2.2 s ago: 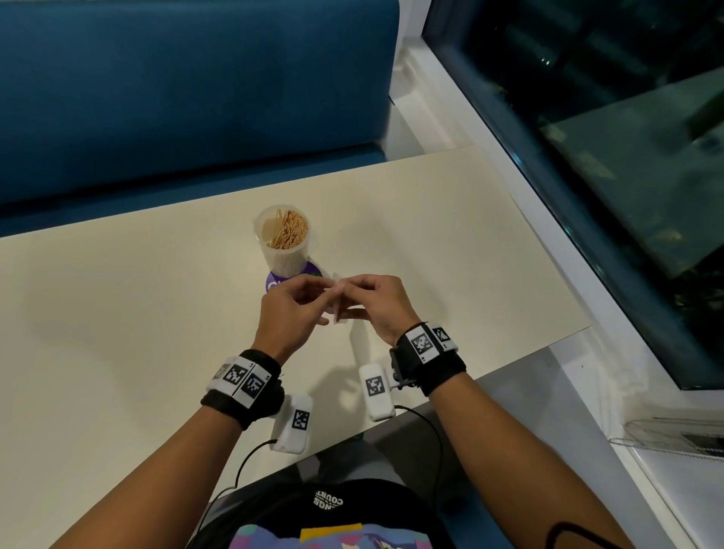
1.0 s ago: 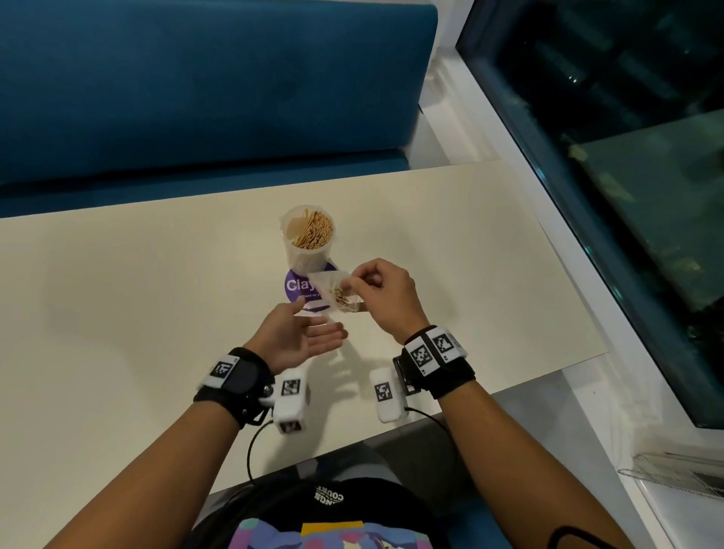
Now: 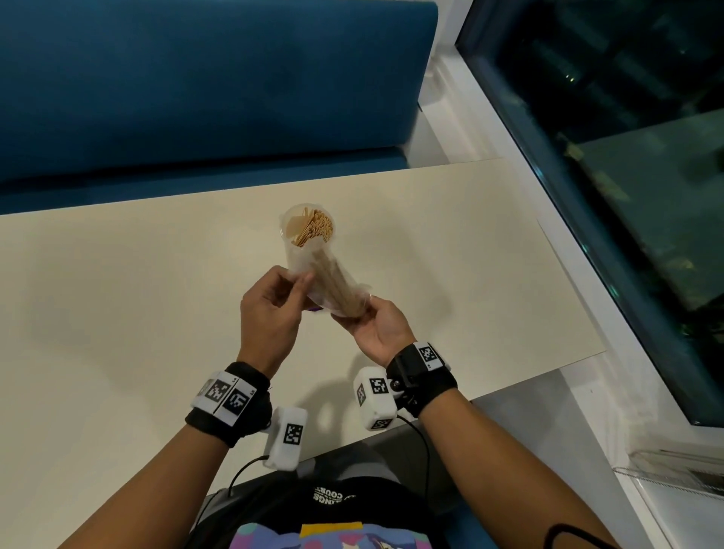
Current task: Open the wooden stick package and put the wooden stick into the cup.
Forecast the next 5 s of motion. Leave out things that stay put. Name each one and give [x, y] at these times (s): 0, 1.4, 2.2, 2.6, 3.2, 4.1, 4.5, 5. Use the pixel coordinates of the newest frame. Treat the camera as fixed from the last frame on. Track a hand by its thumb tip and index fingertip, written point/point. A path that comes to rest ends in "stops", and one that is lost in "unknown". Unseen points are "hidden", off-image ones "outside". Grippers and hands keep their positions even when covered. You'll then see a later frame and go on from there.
clear plastic package: [328, 278] [310, 282] [292, 277] [294, 278] [246, 284] [241, 323] stops
bundle of wooden sticks: [334, 281] [331, 298] [320, 293] [324, 295] [339, 293] [331, 315] [328, 317] [310, 310]
left hand: [308, 277]/[306, 290] [297, 273]/[311, 264] [294, 273]/[288, 267] [301, 281]/[299, 270] [262, 283]/[262, 278] [316, 297]/[324, 329] [318, 306]/[327, 333] [307, 297]/[299, 329]
right hand: [358, 299]/[345, 293] [350, 302]/[335, 300] [347, 303]/[340, 292] [351, 301]/[341, 292] [364, 301]/[358, 289] [342, 310]/[330, 303] [347, 304]/[333, 301] [316, 310]/[312, 298]

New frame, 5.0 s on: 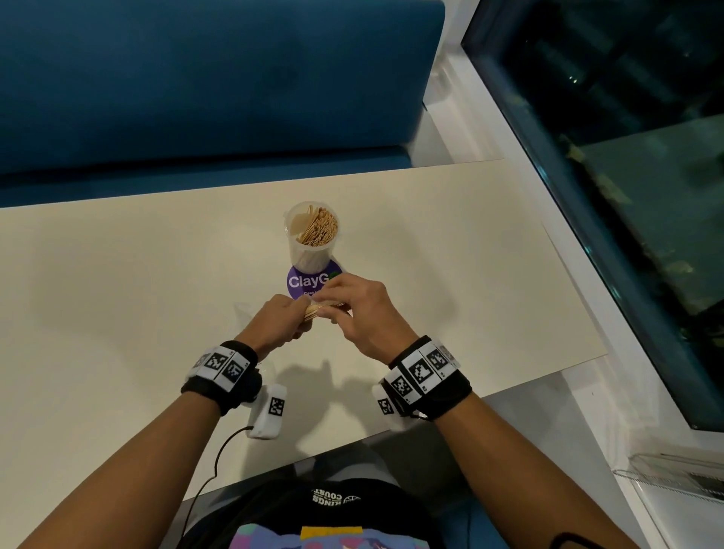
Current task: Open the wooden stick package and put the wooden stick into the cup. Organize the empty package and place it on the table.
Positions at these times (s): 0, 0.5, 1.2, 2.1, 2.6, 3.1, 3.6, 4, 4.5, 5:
clear plastic package: [246, 316] [246, 316] [246, 316] [246, 316] [246, 316] [246, 316] [240, 358] [247, 361] [246, 328] [251, 312]
bundle of wooden sticks: [315, 308] [329, 213] [300, 223] hidden hidden hidden hidden hidden hidden hidden
left hand: [311, 295]/[303, 327] [284, 257]/[280, 259] [320, 250]/[294, 221] [309, 245]/[293, 224] [310, 252]/[293, 225] [249, 299]/[251, 282] [262, 322]/[251, 326] [269, 316]/[271, 319] [265, 296]/[272, 307] [270, 310]/[280, 321]
right hand: [321, 308]/[317, 296] [355, 199]/[353, 193] [309, 232]/[308, 213] [294, 243]/[292, 220] [302, 241]/[309, 216] [325, 255]/[316, 241] [274, 323]/[281, 307] [302, 312]/[299, 314] [292, 305]/[294, 310] [296, 287]/[300, 301]

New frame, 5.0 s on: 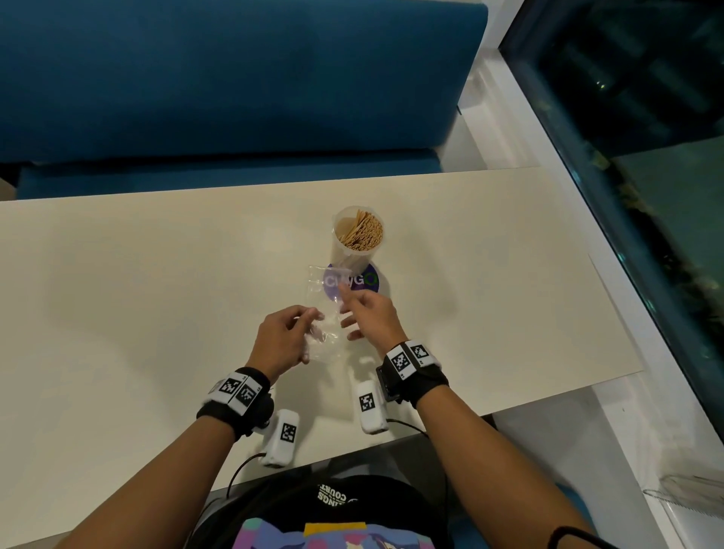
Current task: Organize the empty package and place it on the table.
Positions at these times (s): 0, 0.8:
clear plastic package: [326, 312] [304, 316]
left hand: [313, 309]/[321, 320] [287, 279]/[282, 278]
right hand: [340, 287]/[341, 301] [327, 334]/[325, 329]

